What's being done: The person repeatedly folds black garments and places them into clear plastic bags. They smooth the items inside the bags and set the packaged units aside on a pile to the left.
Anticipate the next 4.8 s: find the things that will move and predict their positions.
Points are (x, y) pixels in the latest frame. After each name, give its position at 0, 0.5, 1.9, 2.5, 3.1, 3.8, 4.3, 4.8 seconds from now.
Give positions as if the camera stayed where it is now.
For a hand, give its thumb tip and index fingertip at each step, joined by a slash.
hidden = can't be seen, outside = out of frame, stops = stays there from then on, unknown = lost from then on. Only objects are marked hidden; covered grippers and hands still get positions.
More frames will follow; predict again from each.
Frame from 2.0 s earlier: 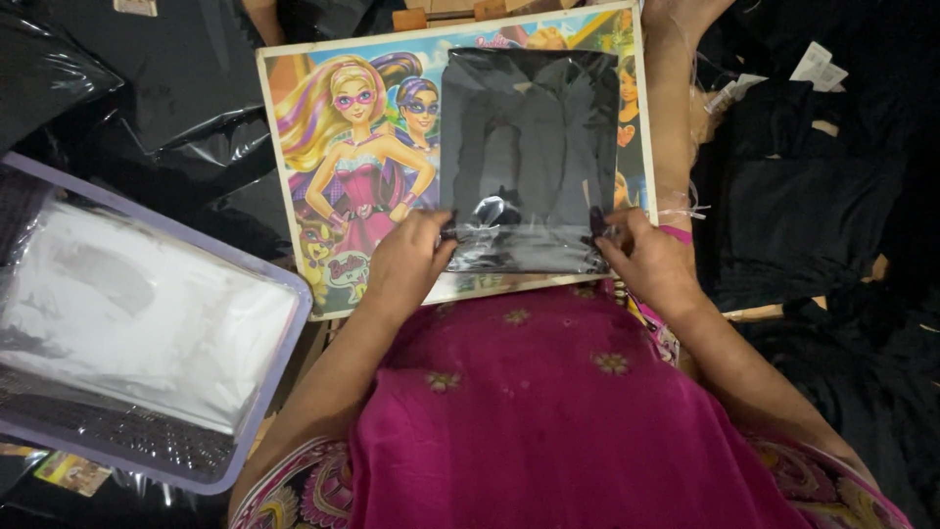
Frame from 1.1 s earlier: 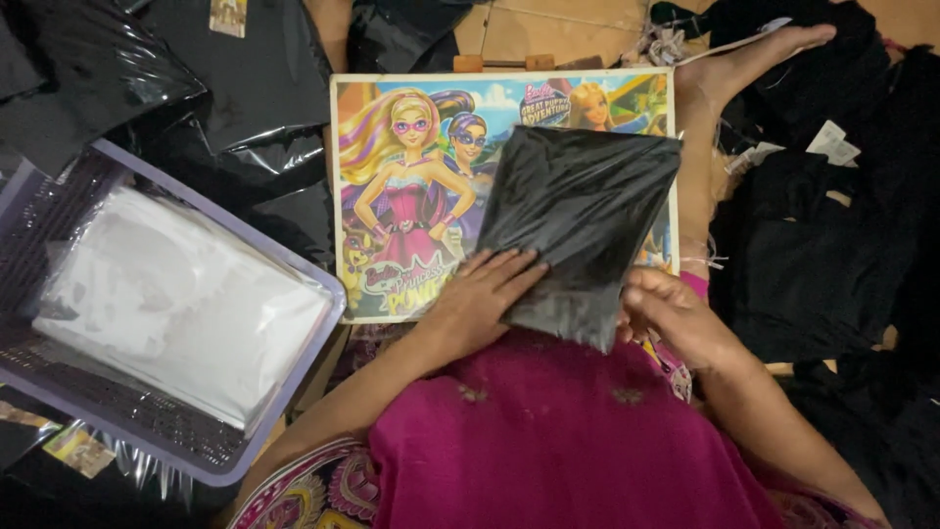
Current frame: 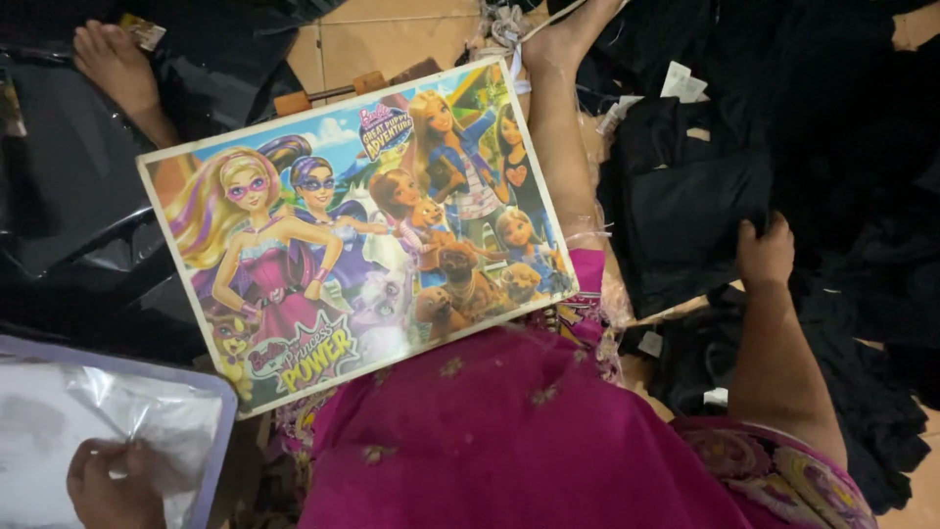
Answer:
folded black garment with tag: (690, 206) (691, 213) (545, 157) (397, 243) (424, 223) (573, 300) (512, 268) (501, 305)
clear plastic bag: (110, 448) (68, 470) (341, 217) (330, 125) (330, 125) (364, 204) (337, 206) (334, 196)
left hand: (133, 442)/(126, 454) outside (398, 266)/(409, 238) (382, 289)/(342, 253) (428, 266)/(425, 234) (404, 253)/(393, 249) (396, 243)/(395, 246) (351, 207)/(352, 210)
right hand: (745, 226)/(770, 217) (762, 219)/(773, 226) (643, 268)/(630, 196) (478, 254)/(472, 218) (475, 234)/(472, 207) (655, 297)/(631, 277) (568, 262)/(547, 244) (546, 281)/(525, 268)

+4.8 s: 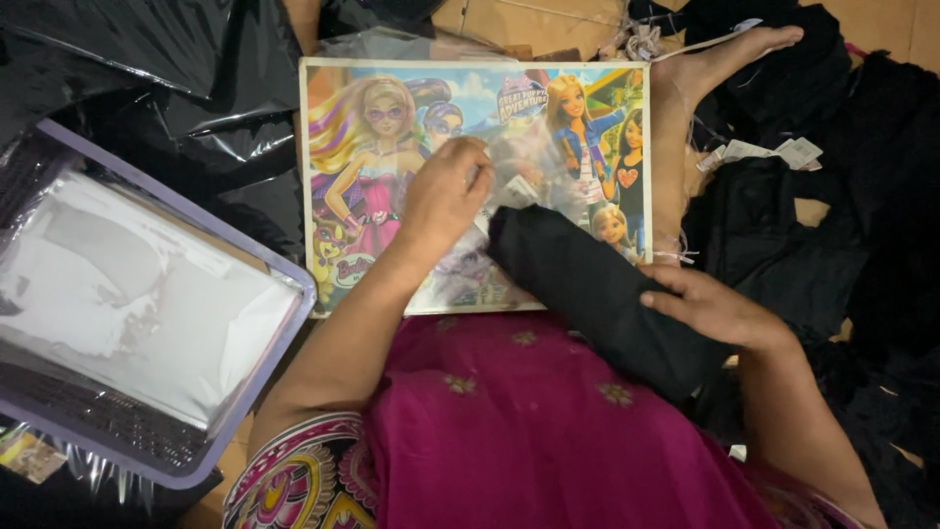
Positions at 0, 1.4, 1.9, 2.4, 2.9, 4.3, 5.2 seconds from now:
folded black garment with tag: (602, 301) (514, 201) (517, 219) (512, 216) (519, 209) (516, 152) (543, 127)
clear plastic bag: (470, 154) (434, 137) (498, 118) (501, 118) (520, 165) (521, 170) (546, 148)
left hand: (486, 168)/(484, 171) (468, 243)/(469, 247) (448, 245)/(442, 227) (432, 232)/(439, 240) (444, 306)/(447, 308) (447, 284)/(455, 260) (493, 232)/(510, 204)
right hand: (643, 294)/(620, 277) (554, 219)/(552, 196) (596, 226)/(595, 207) (587, 224)/(584, 226) (590, 292)/(585, 289) (631, 241)/(628, 221) (526, 271)/(530, 269)

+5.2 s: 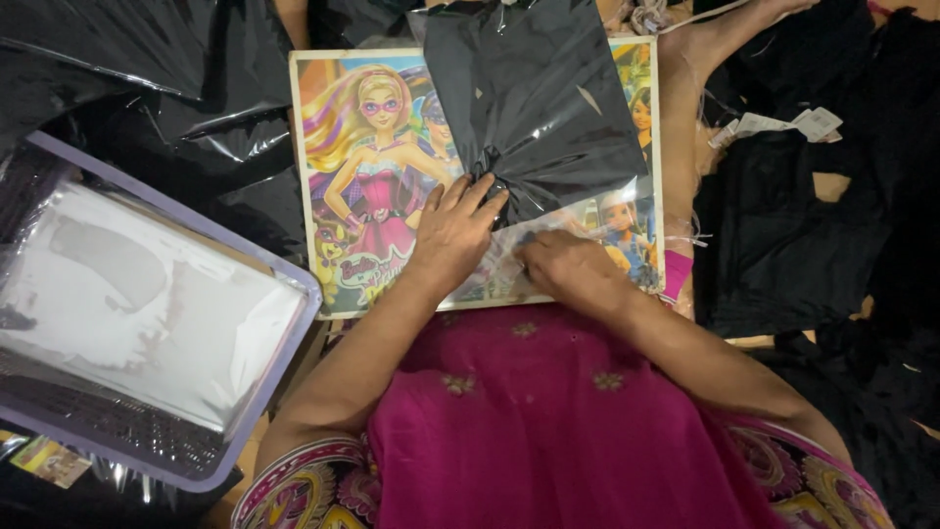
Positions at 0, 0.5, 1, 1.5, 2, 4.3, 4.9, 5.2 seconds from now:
folded black garment with tag: (536, 110) (535, 110) (533, 136) (539, 150) (539, 169) outside (534, 150) (595, 98)
clear plastic bag: (539, 132) (539, 132) (531, 159) (531, 170) (532, 178) outside (527, 170) (629, 89)
left hand: (489, 222)/(505, 193) (489, 221)/(505, 193) (479, 244)/(483, 215) (445, 293)/(465, 275) (454, 313)/(464, 293) outside (509, 231)/(515, 224) (292, 148)/(270, 65)
right hand: (524, 261)/(528, 259) (523, 263)/(526, 254) (678, 390)/(685, 388) (620, 291)/(593, 267) (605, 302)/(603, 291) unknown

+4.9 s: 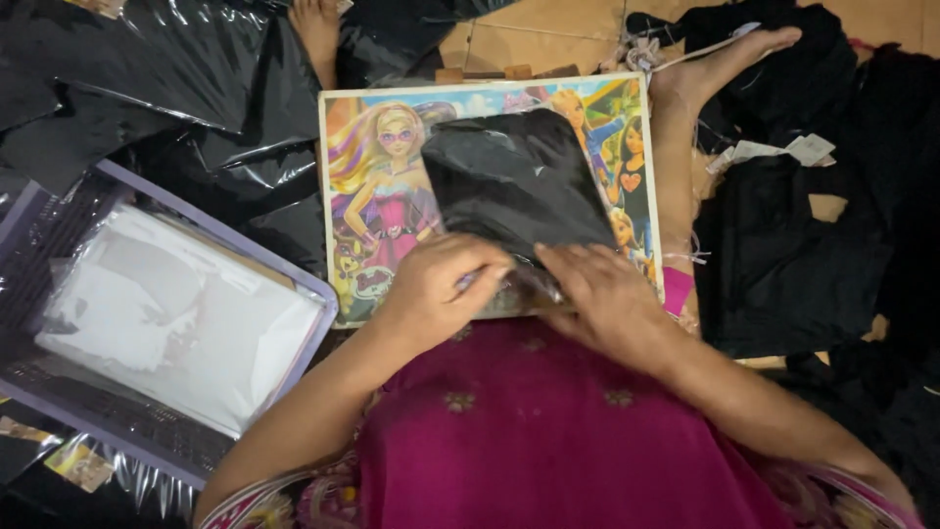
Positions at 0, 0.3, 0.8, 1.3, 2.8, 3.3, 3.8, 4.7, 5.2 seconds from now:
folded black garment with tag: (517, 198) (566, 156) (530, 242) (531, 238) (519, 240) (537, 244) (542, 244) (563, 263) (603, 282)
clear plastic bag: (520, 213) (611, 141) (544, 239) (547, 238) (532, 245) (535, 246) (512, 247) (531, 264) (517, 297)
left hand: (501, 267)/(506, 261) (312, 201)/(298, 136) (495, 300)/(483, 243) (451, 256)/(429, 205) (427, 251)/(424, 248) (407, 246)/(406, 248) (408, 247)/(409, 223) (466, 282)/(465, 275) (450, 307)/(453, 297)
right hand: (547, 313)/(545, 254) (653, 189)/(666, 169) (629, 238)/(631, 220) (662, 247)/(662, 257) (616, 246)/(626, 236) (629, 250)/(636, 237) (684, 228)/(701, 203) (680, 261)/(681, 245) (672, 274)/(685, 250)

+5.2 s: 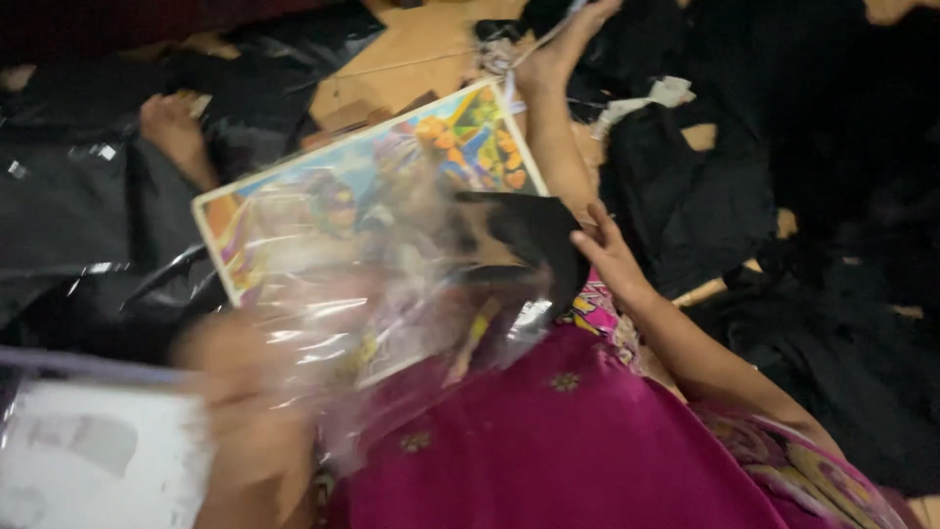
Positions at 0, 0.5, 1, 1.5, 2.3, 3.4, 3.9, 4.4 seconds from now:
folded black garment with tag: (507, 264) (478, 268) (475, 257) (685, 275) hidden hidden hidden hidden
clear plastic bag: (389, 316) (263, 277) (292, 249) (354, 270) (474, 277) (400, 191) (414, 205) (445, 219)
left hand: (327, 349)/(326, 340) (208, 328)/(195, 328) (261, 329)/(252, 328) (266, 323)/(253, 323) (374, 314)/(368, 301) (443, 293)/(437, 257) (473, 289)/(463, 266) (463, 256)/(470, 232)
right hand: (576, 232)/(583, 206) (565, 250)/(580, 216) (530, 257)/(538, 224) (769, 281)/(764, 250) (567, 224)/(585, 169) (475, 312)/(468, 297) (500, 295)/(485, 277) (534, 205)/(530, 176)

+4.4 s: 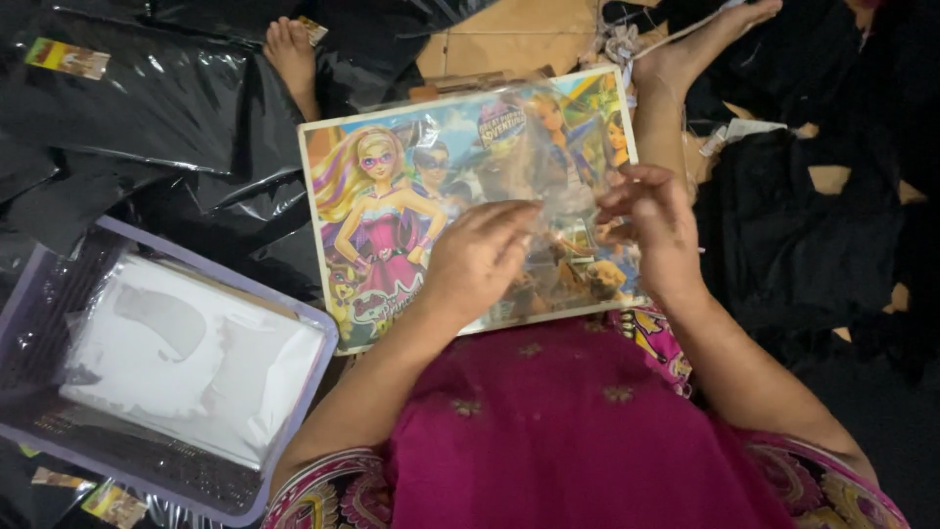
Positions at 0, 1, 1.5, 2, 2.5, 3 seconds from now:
clear plastic bag: (521, 198) (558, 182) (517, 238) (621, 251) (603, 240) (706, 229)
left hand: (530, 239)/(544, 218) (502, 197)/(494, 183) (487, 286)/(467, 164) (517, 221)/(506, 222) (513, 206)/(513, 217) (439, 200)/(440, 195)
right hand: (615, 206)/(619, 176) (555, 240)/(568, 202) (575, 255)/(575, 246) (686, 206)/(655, 84) (609, 168)/(607, 136) (720, 213)/(721, 195)

